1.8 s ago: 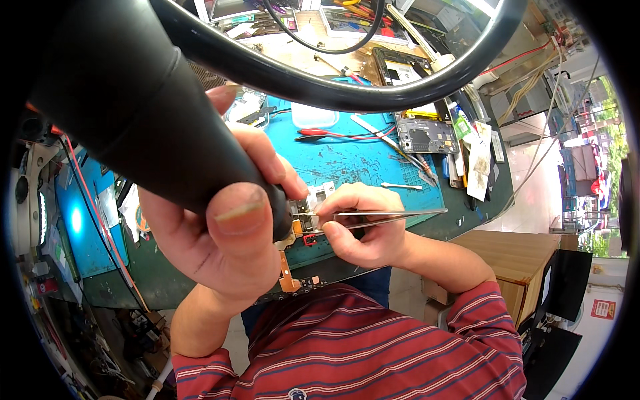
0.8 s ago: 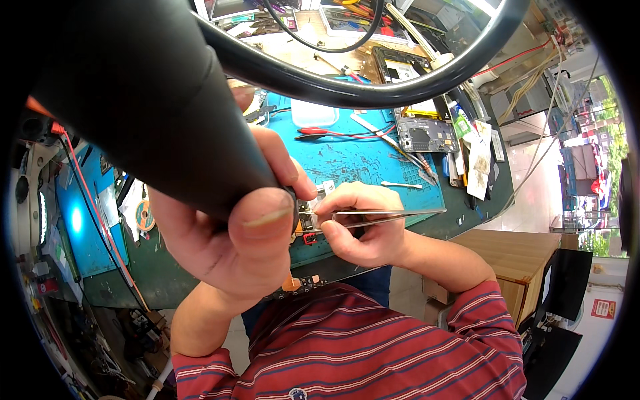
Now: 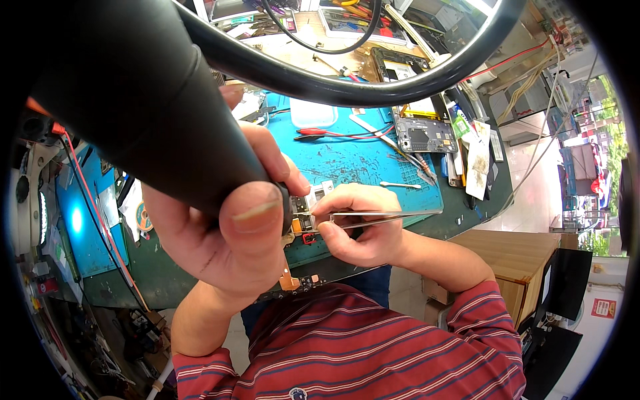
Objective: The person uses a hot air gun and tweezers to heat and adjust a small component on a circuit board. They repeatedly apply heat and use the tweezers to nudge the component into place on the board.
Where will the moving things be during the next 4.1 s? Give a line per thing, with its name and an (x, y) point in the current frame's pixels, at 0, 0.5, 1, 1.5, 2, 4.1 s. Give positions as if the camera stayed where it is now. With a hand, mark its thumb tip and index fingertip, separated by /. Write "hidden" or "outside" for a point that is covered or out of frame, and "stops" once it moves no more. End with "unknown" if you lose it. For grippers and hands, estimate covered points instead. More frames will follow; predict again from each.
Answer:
metal tweezers: (363, 216) (363, 217) (363, 217) (363, 216) (366, 210) (364, 198)
left hand: (238, 211)/(209, 90) (239, 208)/(209, 89) (240, 208)/(211, 87) (239, 210)/(213, 86) (214, 208)/(203, 84) unknown
right hand: (322, 225)/(321, 213) (321, 225)/(320, 213) (321, 226)/(320, 212) (322, 225)/(320, 214) (328, 221)/(324, 210) (330, 202)/(324, 204)

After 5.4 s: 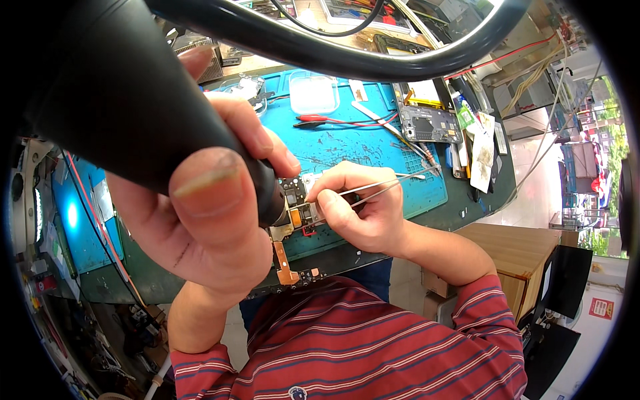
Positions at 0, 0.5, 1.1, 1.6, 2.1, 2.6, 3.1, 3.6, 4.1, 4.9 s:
black hot air gun: (125, 100) (127, 99) (145, 100) (145, 97) (137, 96) (132, 94) (155, 97) (157, 98) (154, 98) (148, 96)
left hand: (150, 180)/(188, 69) (163, 180)/(188, 61) (235, 185)/(212, 57) (217, 189)/(209, 56) (194, 183)/(202, 58) (166, 183)/(195, 61) (248, 186)/(221, 57) stops

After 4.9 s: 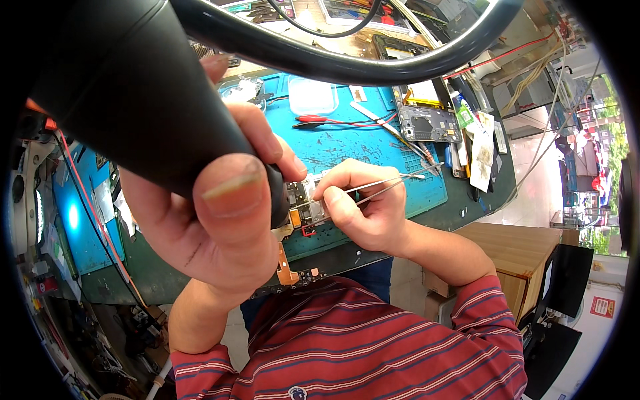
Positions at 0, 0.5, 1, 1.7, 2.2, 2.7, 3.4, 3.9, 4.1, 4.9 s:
black hot air gun: (145, 101) (141, 99) (138, 101) (138, 100) (137, 100) (140, 100) (143, 93) (145, 95) (137, 101) (134, 89)

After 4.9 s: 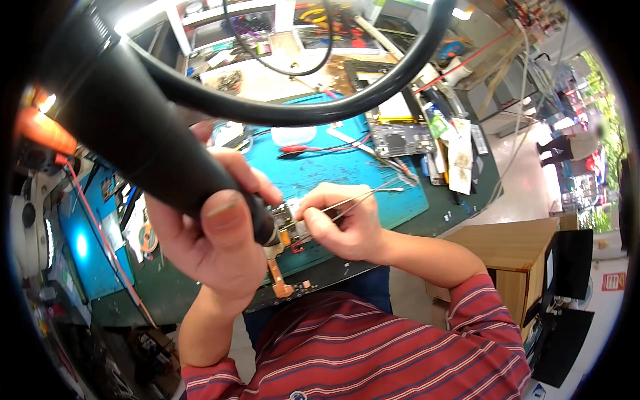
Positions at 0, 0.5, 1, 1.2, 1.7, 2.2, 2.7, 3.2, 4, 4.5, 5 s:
black hot air gun: (150, 145) (160, 147) (156, 150) (159, 150) (154, 151) (155, 153) (157, 147) (163, 145) (169, 149) (158, 148) hidden
left hand: (210, 208)/(199, 121) (202, 207)/(197, 119) (197, 208)/(191, 119) (201, 208)/(192, 119) (199, 211)/(190, 119) (192, 213)/(194, 118) (186, 206)/(191, 123) (196, 208)/(200, 126) (201, 207)/(201, 124) (186, 207)/(194, 121) unknown

